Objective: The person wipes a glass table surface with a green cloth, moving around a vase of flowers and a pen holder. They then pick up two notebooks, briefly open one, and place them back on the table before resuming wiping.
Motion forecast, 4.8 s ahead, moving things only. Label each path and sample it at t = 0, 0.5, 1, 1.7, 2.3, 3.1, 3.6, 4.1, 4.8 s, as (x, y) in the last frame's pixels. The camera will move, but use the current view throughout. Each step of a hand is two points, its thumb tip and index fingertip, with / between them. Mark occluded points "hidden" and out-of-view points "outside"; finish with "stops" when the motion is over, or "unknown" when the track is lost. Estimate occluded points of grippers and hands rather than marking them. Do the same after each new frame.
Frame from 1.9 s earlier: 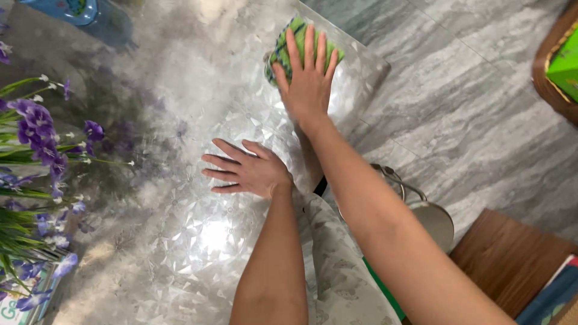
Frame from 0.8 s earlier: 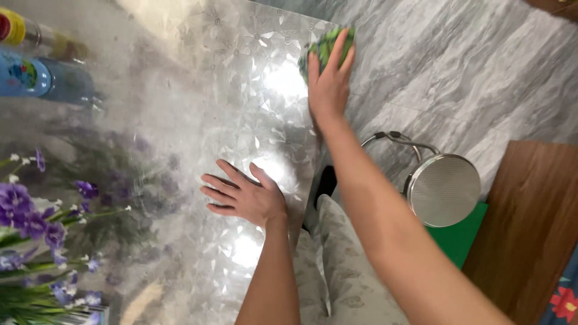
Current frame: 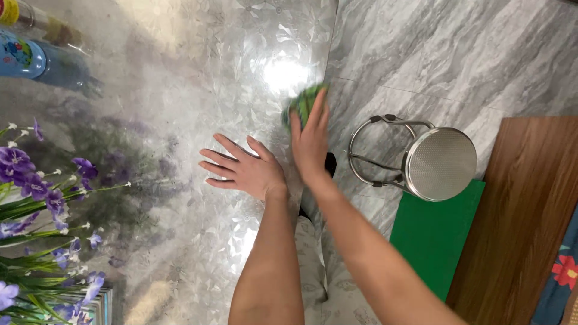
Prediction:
green cloth: (305, 105) (301, 141) outside (299, 121) (298, 79) (277, 8) (293, 121) (309, 69) (318, 25)
right hand: (295, 110)/(324, 87) (292, 148)/(316, 121) outside (284, 133)/(303, 106) (275, 92)/(293, 59) (248, 15)/outside (277, 141)/(285, 110) (293, 81)/(316, 49) (305, 32)/(338, 8)

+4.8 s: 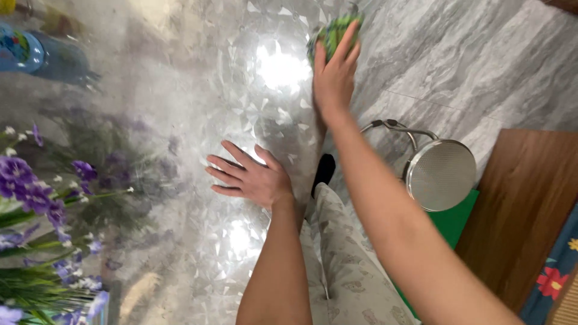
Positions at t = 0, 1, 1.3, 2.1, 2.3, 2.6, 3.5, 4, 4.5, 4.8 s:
green cloth: (334, 38) (301, 95) (272, 27) (295, 41) (301, 54) (227, 38) (155, 33) (283, 88) (202, 93) (118, 90)
left hand: (254, 147)/(223, 144) (255, 144)/(222, 140) (253, 144)/(222, 139) (251, 142)/(218, 138) (251, 141)/(218, 137) (247, 143)/(214, 138) (251, 143)/(217, 140) (248, 142)/(205, 167) (256, 147)/(219, 203) (258, 144)/(222, 199)
right hand: (320, 44)/(356, 23) (280, 109)/(299, 74) (251, 50)/(262, 4) (285, 74)/(274, 35) (293, 85)/(279, 49) (229, 70)/(205, 36) (164, 63)/(131, 32) (293, 118)/(262, 100) (217, 121)/(181, 101) (130, 114)/(94, 94)

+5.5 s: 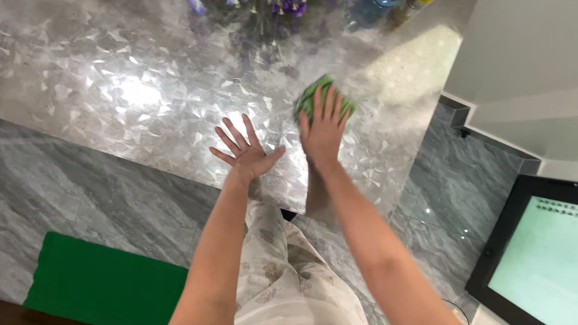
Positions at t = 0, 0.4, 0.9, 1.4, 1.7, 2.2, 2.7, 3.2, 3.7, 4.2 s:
green cloth: (322, 101) (309, 169) (309, 87) (312, 48) (372, 68) (418, 97) (384, 79) (325, 54) (299, 63) (389, 89)
left hand: (287, 149)/(243, 116) (284, 139)/(243, 115) (284, 140)/(243, 118) (288, 146)/(243, 120) (286, 144)/(241, 120) (298, 141)/(234, 112) (300, 144)/(235, 115) (298, 147)/(238, 115) (300, 141)/(237, 113) (301, 141)/(233, 111)
right hand: (301, 111)/(319, 86) (286, 181)/(301, 155) (286, 95)/(302, 68) (289, 50)/(307, 24) (349, 74)/(371, 48) (397, 94)/(425, 79) (365, 72)/(392, 60) (303, 47)/(325, 34) (273, 78)/(283, 47) (363, 95)/(380, 71)

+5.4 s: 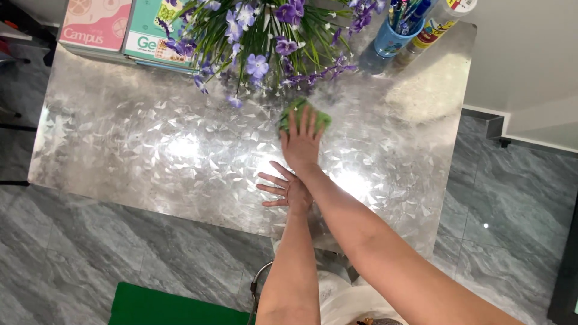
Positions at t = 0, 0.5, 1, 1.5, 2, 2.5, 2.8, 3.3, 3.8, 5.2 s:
green cloth: (303, 119) (344, 134) (425, 148) (384, 147) (302, 128) (346, 153) (403, 160) (426, 175) (335, 151) (417, 183)
left hand: (312, 181)/(270, 164) (328, 177)/(267, 161) (330, 178)/(266, 161) (332, 180)/(269, 164) (316, 181)/(275, 164) (329, 180)/(268, 164) (328, 181)/(267, 164) (325, 174)/(269, 165) (301, 170)/(279, 167) (297, 203)/(245, 195)
right hand: (282, 129)/(293, 107) (328, 152)/(330, 127) (402, 155)/(418, 133) (361, 142)/(387, 132) (282, 144)/(288, 119) (332, 173)/(329, 149) (382, 174)/(388, 149) (401, 175)/(429, 162) (309, 160)/(326, 140) (393, 178)/(415, 167)

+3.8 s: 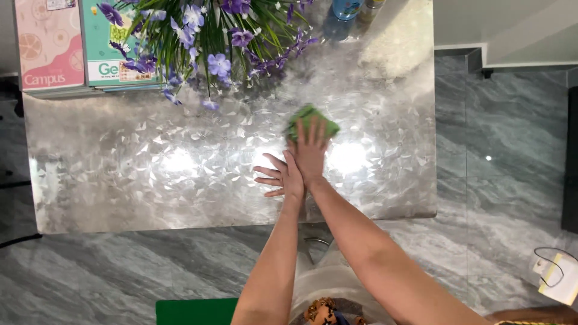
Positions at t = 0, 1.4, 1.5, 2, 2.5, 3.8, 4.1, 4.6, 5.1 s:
green cloth: (311, 125) (397, 135) (378, 136) (288, 150) (375, 146) (304, 132) (306, 122) (296, 60) (281, 145)
left hand: (284, 152)/(262, 155) (287, 185)/(236, 190) (287, 186)/(237, 190) (273, 179)/(236, 191) (281, 181)/(234, 189) (300, 166)/(279, 154) (326, 130)/(308, 110) (314, 65)/(301, 49) (301, 155)/(285, 136)
right hand: (288, 140)/(299, 116) (374, 137)/(392, 120) (355, 137)/(372, 121) (278, 171)/(273, 151) (359, 162)/(361, 141) (305, 147)/(298, 127) (344, 104)/(358, 84) stops

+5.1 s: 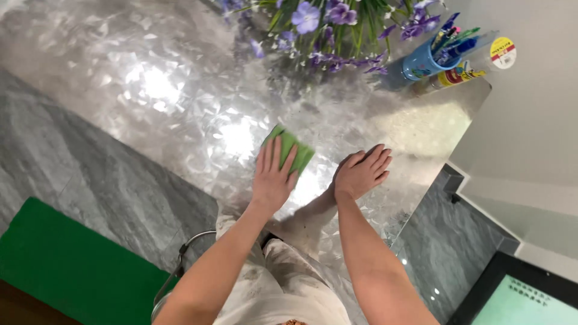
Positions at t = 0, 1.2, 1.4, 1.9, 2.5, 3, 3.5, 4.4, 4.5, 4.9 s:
green cloth: (288, 150) (317, 93) (321, 84) (258, 139) (259, 126) hidden hidden (223, 148) (228, 136) (253, 85)
left hand: (298, 171)/(298, 145) (337, 90)/(333, 75) (332, 93)/(325, 75) (272, 158)/(267, 133) (275, 143)/(269, 116) (303, 88)/(296, 70) (291, 83)/(284, 67) (238, 166)/(232, 136) (243, 155)/(238, 125) (269, 106)/(264, 74)
right hand: (362, 153)/(383, 145) (367, 156)/(388, 147) (366, 156)/(387, 147) (366, 153)/(385, 144) (367, 154)/(386, 145) (368, 158)/(388, 148) (369, 157)/(390, 148) (363, 151)/(385, 145) (337, 133)/(360, 128) (323, 124)/(347, 120)

